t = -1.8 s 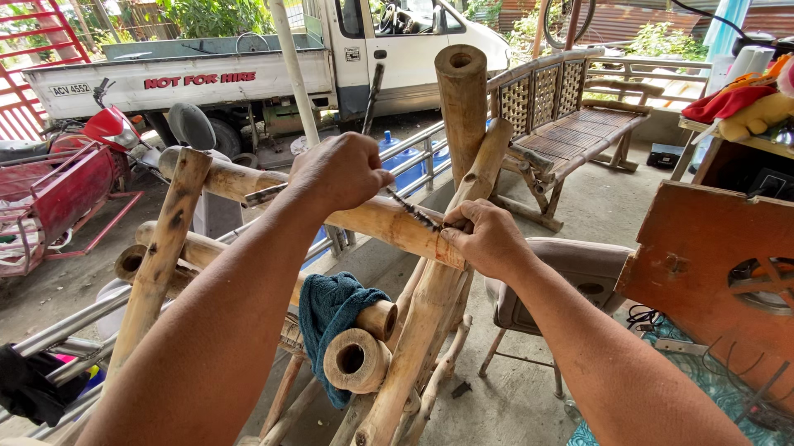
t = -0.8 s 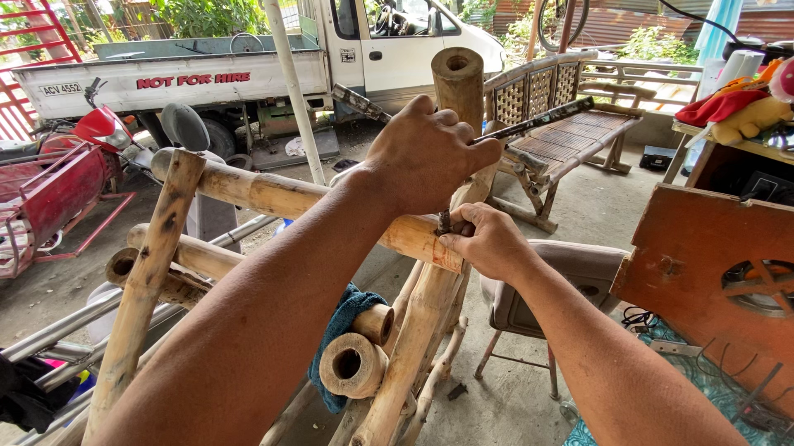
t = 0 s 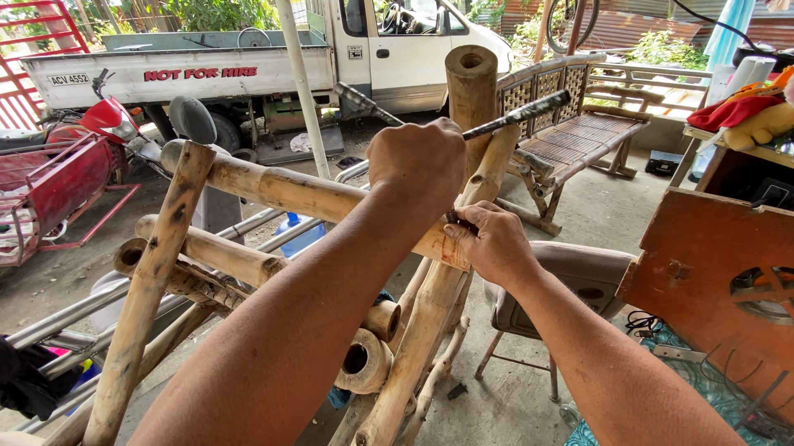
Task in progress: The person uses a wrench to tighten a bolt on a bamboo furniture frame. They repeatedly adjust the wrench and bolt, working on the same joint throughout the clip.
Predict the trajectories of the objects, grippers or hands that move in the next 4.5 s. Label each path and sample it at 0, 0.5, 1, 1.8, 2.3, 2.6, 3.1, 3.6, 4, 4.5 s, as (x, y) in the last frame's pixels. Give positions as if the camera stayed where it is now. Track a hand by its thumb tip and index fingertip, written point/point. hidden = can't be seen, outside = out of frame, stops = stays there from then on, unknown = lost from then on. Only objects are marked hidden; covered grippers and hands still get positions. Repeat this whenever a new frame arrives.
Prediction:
Y-shaped metal socket wrench: (444, 140) (454, 151) (451, 145) (453, 159) (469, 155) (438, 151) (468, 224) (493, 167) (421, 149) (382, 159)
left hand: (445, 159)/(429, 149) (451, 160)/(465, 141) (473, 140)/(462, 136) (458, 121)/(445, 143) (472, 143)/(477, 151) (423, 125)/(441, 135) (441, 128)/(466, 138) (493, 187)/(493, 180) (440, 161)/(445, 171) (399, 163)/(410, 165)

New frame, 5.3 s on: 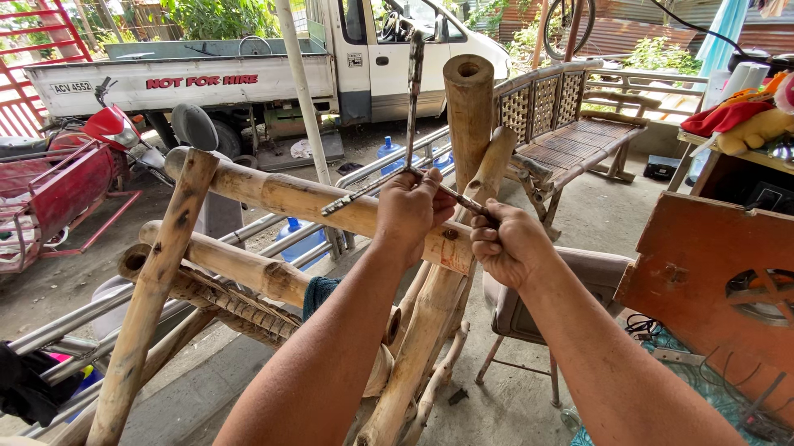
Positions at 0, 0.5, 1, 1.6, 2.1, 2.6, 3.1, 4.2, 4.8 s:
Y-shaped metal socket wrench: (409, 171) (419, 206) (412, 205) (398, 195) (388, 188) (403, 178) stops
small rusty nut: hidden hidden hidden hidden (485, 224) (458, 220) hidden (445, 225) (443, 226)
left hand: (433, 173)/(443, 183) (434, 199)/(402, 202) (425, 196)/(419, 207) (411, 187)/(409, 199) (401, 189)/(409, 186) (411, 183)/(410, 187) (407, 188)/(408, 186) stops
right hand: (495, 205)/(486, 211) (496, 225)/(498, 236) (514, 227)/(488, 238) (491, 244)/(481, 239) (481, 214)/(481, 221) (460, 218)/(455, 212) (447, 224)/(442, 215) (453, 230)/(448, 222) (449, 228)/(449, 221)

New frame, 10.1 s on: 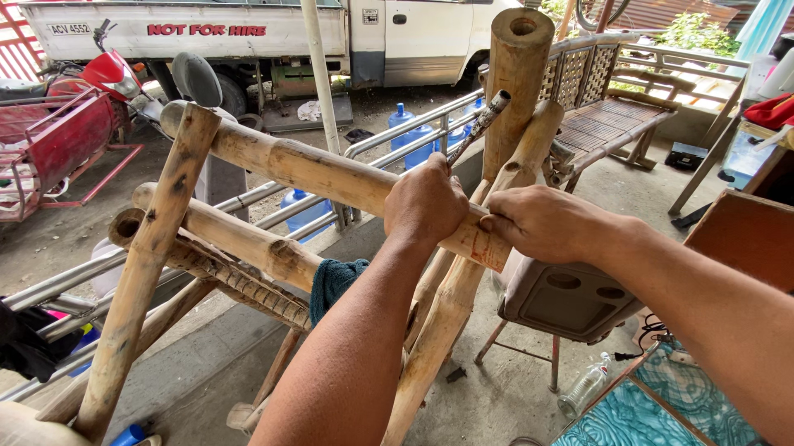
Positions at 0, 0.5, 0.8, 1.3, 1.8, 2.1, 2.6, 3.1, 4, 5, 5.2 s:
Y-shaped metal socket wrench: (448, 161) (471, 167) (505, 177) (614, 233) (702, 365) (726, 392) (737, 418) (736, 438) (716, 404) (436, 176) (422, 165)
small rusty nut: hidden hidden hidden (684, 256) (788, 409) hidden hidden hidden hidden hidden hidden
left hand: (456, 185)/(447, 176) (474, 172)/(470, 171) (505, 180)/(509, 177) (630, 238)/(617, 230) (717, 368)/(701, 362) (742, 399)/(724, 395) (751, 426)/(739, 420) outside/(739, 442) (733, 412)/(718, 405) (440, 179)/(436, 178) (426, 167)/(425, 165)
right hand: (488, 221)/(499, 227) (562, 211)/(552, 202) (574, 207)/(563, 199) (689, 255)/(678, 252) outside (780, 440)/(785, 432) outside outside outside (525, 209)/(521, 199) (477, 207)/(470, 194)

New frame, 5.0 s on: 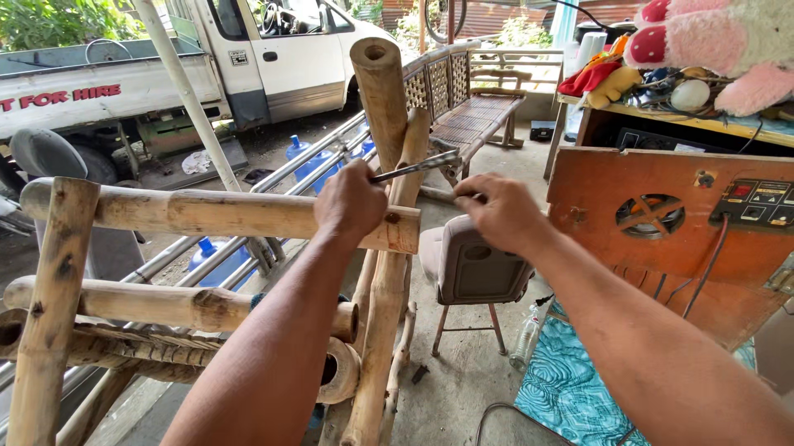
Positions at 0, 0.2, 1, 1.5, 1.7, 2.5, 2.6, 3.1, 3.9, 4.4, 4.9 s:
Y-shaped metal socket wrench: (375, 180) (360, 170) (386, 155) stops
left hand: (378, 183)/(375, 182) (365, 172)/(363, 169) (395, 155)/(392, 160) stops
right hand: (458, 201)/(454, 193) (415, 205)/(408, 194) (431, 194)/(421, 186) (434, 195)/(424, 184) (435, 196)/(420, 184) (430, 194)/(427, 187) (430, 194)/(430, 188) (431, 192)/(435, 181) (427, 178)/(424, 176) (431, 187)/(420, 175) (432, 191)/(420, 180)

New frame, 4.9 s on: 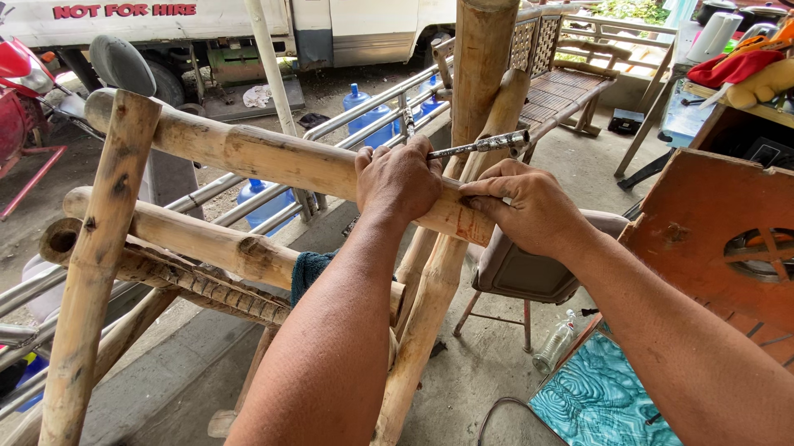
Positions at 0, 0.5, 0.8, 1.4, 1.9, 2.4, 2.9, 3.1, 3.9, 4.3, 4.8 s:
right hand: (475, 204)/(462, 190) (473, 204)/(465, 191) (472, 205)/(468, 194) (476, 203)/(470, 192) (472, 201)/(471, 194) (465, 202)/(478, 198) (474, 204)/(468, 193) (471, 205)/(472, 197) (477, 204)/(467, 194) (477, 204)/(469, 200) (469, 204)/(474, 197)

